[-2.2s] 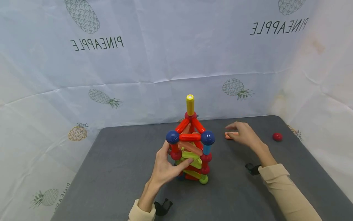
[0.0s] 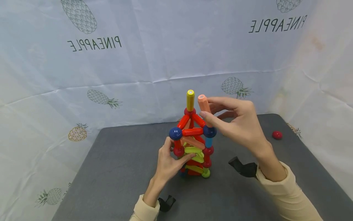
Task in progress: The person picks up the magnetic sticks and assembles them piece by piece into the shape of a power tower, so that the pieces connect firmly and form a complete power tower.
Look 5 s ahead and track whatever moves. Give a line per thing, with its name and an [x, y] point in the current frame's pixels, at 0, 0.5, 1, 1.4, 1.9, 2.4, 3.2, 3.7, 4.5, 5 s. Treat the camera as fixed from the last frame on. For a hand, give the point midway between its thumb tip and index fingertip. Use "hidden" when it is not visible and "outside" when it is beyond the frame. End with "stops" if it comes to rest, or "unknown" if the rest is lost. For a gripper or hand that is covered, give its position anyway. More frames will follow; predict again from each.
colorful magnetic stick tower: [192, 142] [192, 142] [193, 142] [193, 142] [193, 142] [193, 142] [193, 142] [193, 142] [197, 147] [198, 148]
peach magnetic stick: [206, 110] [200, 110] [200, 110] [201, 111] [201, 111] [201, 111] [201, 111] [201, 111] [200, 102] [203, 103]
peach magnetic stick: [230, 133] [230, 133] [230, 133] [230, 133] [231, 133] [227, 134] [226, 111] [233, 103] [205, 120] [203, 125]
left hand: [188, 148] [187, 148] [187, 148] [188, 149] [187, 149] [187, 150] [187, 149] [188, 149] [183, 151] [196, 155]
right hand: [204, 111] [199, 108] [202, 106] [222, 110] [230, 135] [226, 135] [224, 114] [231, 104] [204, 118] [203, 122]

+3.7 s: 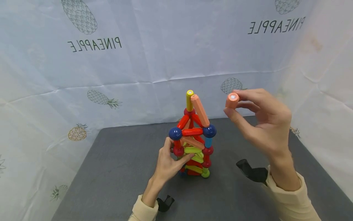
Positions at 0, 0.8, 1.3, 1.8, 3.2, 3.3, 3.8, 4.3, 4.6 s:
colorful magnetic stick tower: [192, 142] [196, 147] [197, 148] [200, 143] [200, 140] stops
peach magnetic stick: [200, 111] [199, 102] [203, 104] [204, 97] [199, 102] stops
peach magnetic stick: [232, 103] [204, 120] [202, 125] [209, 116] [209, 110] stops
red magnetic ball: [275, 135] [275, 135] [275, 135] [275, 135] hidden hidden [267, 131] [247, 106] [232, 90]
left hand: [187, 149] [183, 151] [196, 155] [201, 153] stops
right hand: [230, 104] [202, 118] [201, 122] [207, 110] [269, 130] [271, 134] [265, 131] [246, 104] [231, 89]

